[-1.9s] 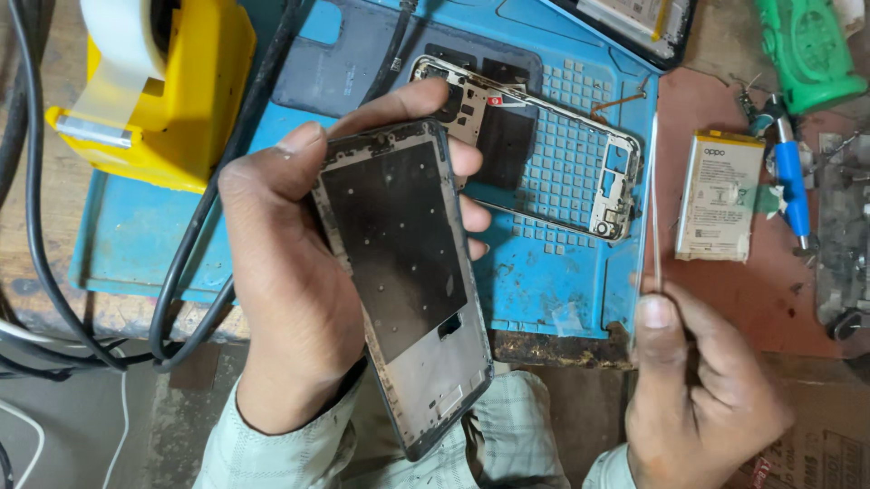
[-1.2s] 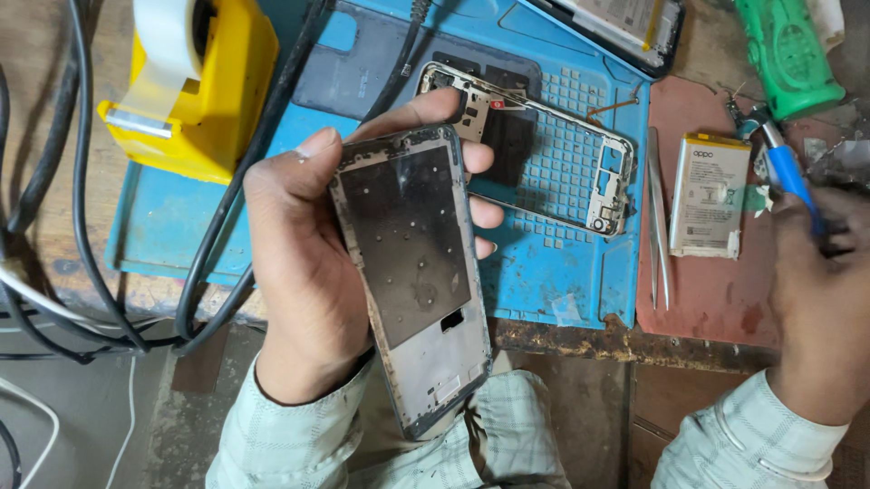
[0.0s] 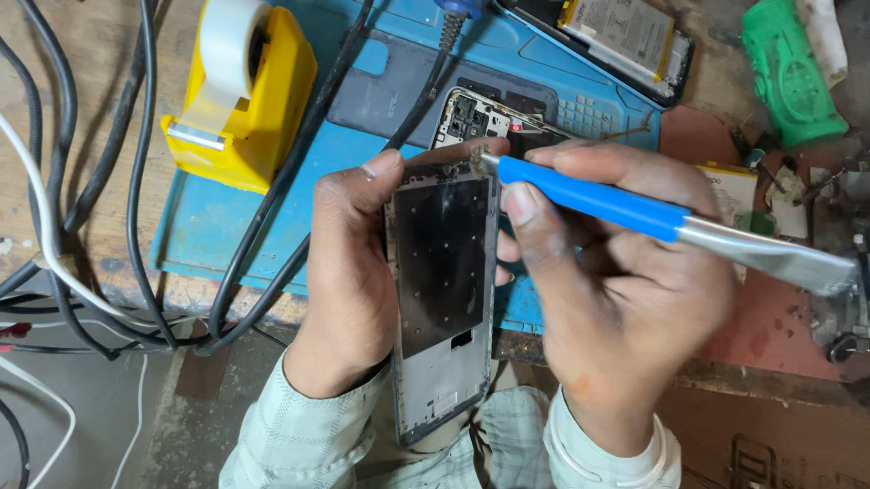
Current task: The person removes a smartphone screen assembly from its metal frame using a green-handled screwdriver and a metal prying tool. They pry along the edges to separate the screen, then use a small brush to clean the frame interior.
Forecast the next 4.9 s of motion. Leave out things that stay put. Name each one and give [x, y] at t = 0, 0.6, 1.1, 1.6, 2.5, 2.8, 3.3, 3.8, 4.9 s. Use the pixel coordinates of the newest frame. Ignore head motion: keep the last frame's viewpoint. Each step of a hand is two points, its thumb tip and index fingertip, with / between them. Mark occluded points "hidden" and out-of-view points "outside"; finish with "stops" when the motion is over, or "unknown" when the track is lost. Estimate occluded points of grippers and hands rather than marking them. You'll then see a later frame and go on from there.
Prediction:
metal tweezers: [659, 235] [659, 235] [659, 235] [659, 235] [659, 235] [659, 235] [725, 261] [651, 373] [666, 326]
blue-handled metal tool: [666, 223] [660, 215] [665, 277] [635, 350] [776, 251] [757, 245] stops
left hand: [372, 153]/[495, 145] [381, 163]/[491, 156] [392, 173]/[484, 169] [381, 164]/[485, 159] [377, 157]/[486, 140] [376, 155]/[481, 129] [376, 154]/[480, 126] [377, 148]/[483, 125] [390, 142]/[483, 132]
right hand: [531, 194]/[584, 168] [516, 201]/[562, 176] [528, 268]/[563, 244] [528, 338]/[557, 313] [766, 326]/[783, 285] [697, 288]/[725, 272] [685, 284]/[726, 241] [541, 350]/[565, 330] [529, 325]/[554, 303]

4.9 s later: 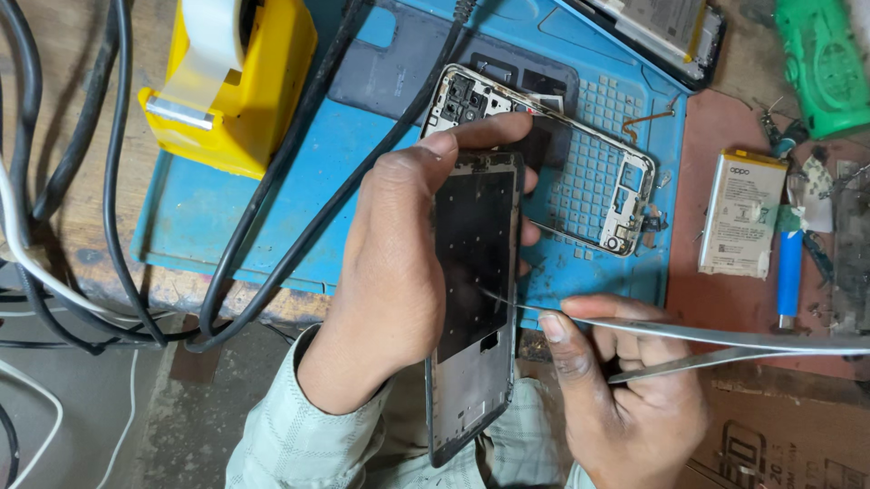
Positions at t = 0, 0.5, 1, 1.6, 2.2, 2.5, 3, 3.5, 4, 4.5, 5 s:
black and silver phone chassis: [474, 302] [482, 314] [481, 305] [482, 311] [486, 314] [487, 313] [486, 310] [482, 315] [486, 324] stops
metal tweezers: [707, 342] [700, 371] [705, 375] [696, 373] [700, 388] [697, 390] [705, 353] [704, 372] [704, 416] [689, 423] [662, 464]
left hand: [423, 137]/[525, 126] [435, 139]/[536, 140] [445, 144]/[538, 150] [443, 150]/[535, 154] [449, 151]/[540, 155] [453, 152]/[543, 156] [451, 156]/[538, 162] [440, 160]/[537, 158] [439, 170]/[536, 165] stops
right hand: [556, 334]/[583, 312] [557, 332]/[587, 315] [557, 339]/[585, 325] [554, 341]/[581, 326] [557, 341]/[583, 328] [554, 343]/[581, 328] [554, 323]/[583, 310] [554, 325]/[579, 313] [554, 343]/[580, 328] [543, 365]/[572, 352] [538, 425]/[561, 409]

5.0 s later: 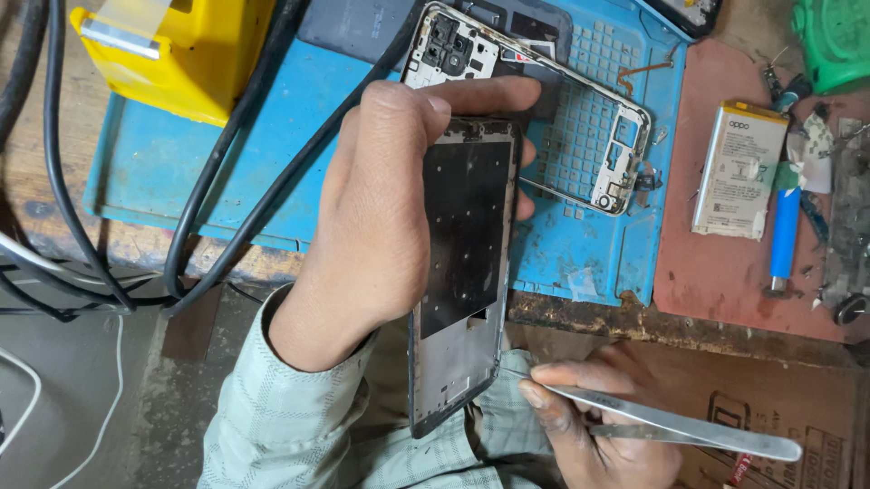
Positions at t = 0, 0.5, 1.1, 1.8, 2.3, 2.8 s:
black and silver phone chassis: [461, 272] [464, 275] [461, 267] [458, 260] [444, 270] [472, 253]
metal tweezers: [652, 418] [661, 412] [656, 387] [638, 376] [731, 426] [761, 244]
left hand: [409, 94]/[525, 99] [407, 96]/[525, 105] [396, 91]/[520, 94] [397, 91]/[519, 92] [331, 67]/[498, 44] [189, 93]/outside
right hand: [526, 382]/[551, 366] [529, 375]/[554, 359] [538, 372]/[556, 355] [529, 379]/[545, 361] [650, 395]/[660, 386] [748, 284]/[777, 274]

